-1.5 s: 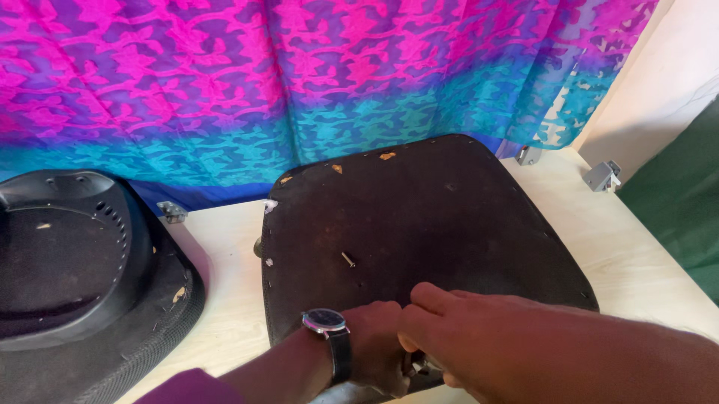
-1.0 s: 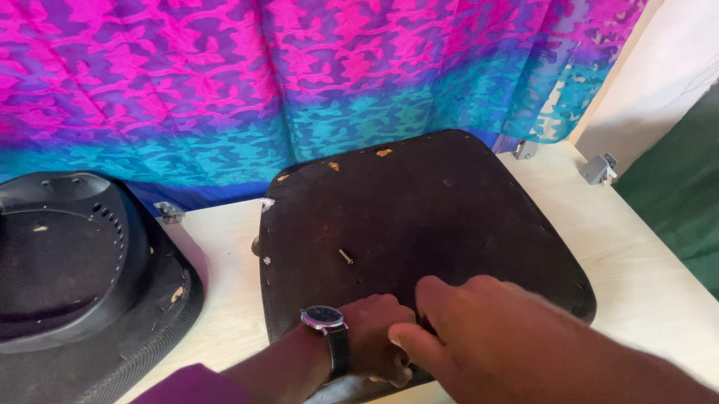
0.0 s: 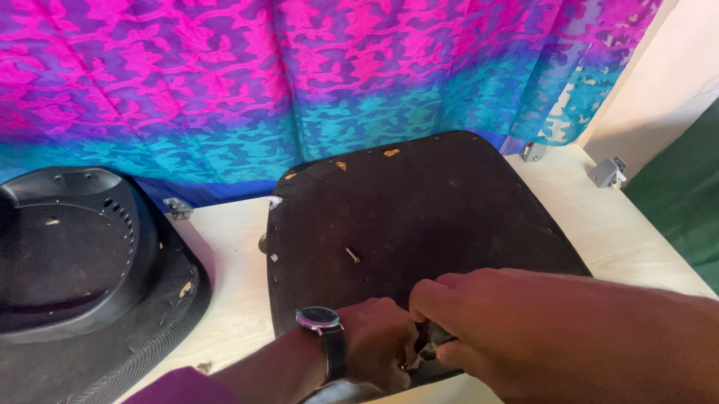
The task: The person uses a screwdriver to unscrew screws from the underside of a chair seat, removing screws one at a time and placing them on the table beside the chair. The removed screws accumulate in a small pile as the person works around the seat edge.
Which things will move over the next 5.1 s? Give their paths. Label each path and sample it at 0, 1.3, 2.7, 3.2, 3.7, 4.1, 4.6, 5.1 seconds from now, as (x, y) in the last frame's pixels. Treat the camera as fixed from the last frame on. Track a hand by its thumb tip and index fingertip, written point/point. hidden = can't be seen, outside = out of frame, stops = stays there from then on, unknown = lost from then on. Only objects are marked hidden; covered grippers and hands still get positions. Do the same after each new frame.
black-handled screwdriver: (433, 339) (441, 333) (434, 340) (419, 357) (419, 335) (408, 360) (427, 328) hidden
left hand: (399, 379)/(399, 370) (410, 369)/(393, 367) (403, 372)/(402, 371) (401, 376)/(411, 360) (422, 371)/(431, 348) (417, 372)/(425, 353) (399, 369)/(404, 370) (420, 373)/(425, 362)
right hand: (460, 376)/(471, 351) (453, 360)/(468, 334) (443, 369)/(460, 340) (446, 372)/(428, 334) (403, 362)/(440, 325) (401, 381)/(399, 339) (421, 349)/(463, 321) (415, 384)/(403, 347)

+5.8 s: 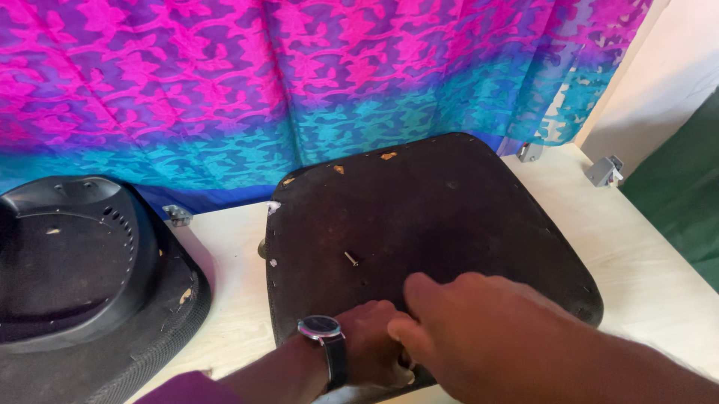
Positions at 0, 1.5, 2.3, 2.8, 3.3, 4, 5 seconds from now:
black-handled screwdriver: hidden (442, 304) (436, 310) (436, 308) (428, 304) (417, 326) (424, 293)
left hand: (404, 372)/(412, 364) (422, 330)/(443, 312) (426, 345)/(433, 337) (423, 343)/(432, 335) (413, 352)/(408, 336) (424, 375)/(407, 359) (425, 337)/(412, 324)
right hand: (409, 348)/(409, 328) (455, 323)/(462, 298) (446, 334)/(461, 313) (446, 335)/(464, 310) (415, 328)/(468, 302) (418, 354)/(436, 336) (428, 300)/(444, 298)

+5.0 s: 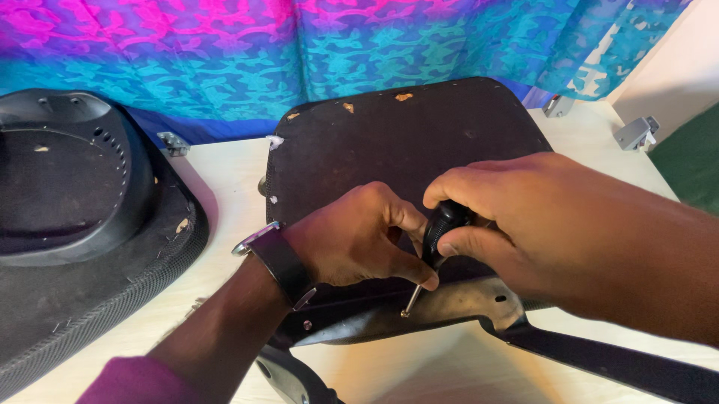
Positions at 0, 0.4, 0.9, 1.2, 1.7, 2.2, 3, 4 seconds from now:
black-handled screwdriver: (437, 240) (438, 247) (444, 260) (449, 291) (443, 282) (443, 289) (462, 268) (452, 302)
left hand: (431, 285)/(418, 272) (429, 293)/(432, 274) (426, 302)/(442, 283) (417, 322)/(428, 295) (428, 316)/(444, 300) (403, 284)/(414, 265) (406, 297)/(421, 268) (404, 289)/(415, 265)
right hand: (442, 247)/(459, 247) (436, 261)/(448, 253) (443, 289)/(444, 247) (450, 331)/(487, 284) (430, 298)/(446, 286) (431, 313)/(476, 287) (448, 283)/(481, 279) (446, 326)/(478, 298)

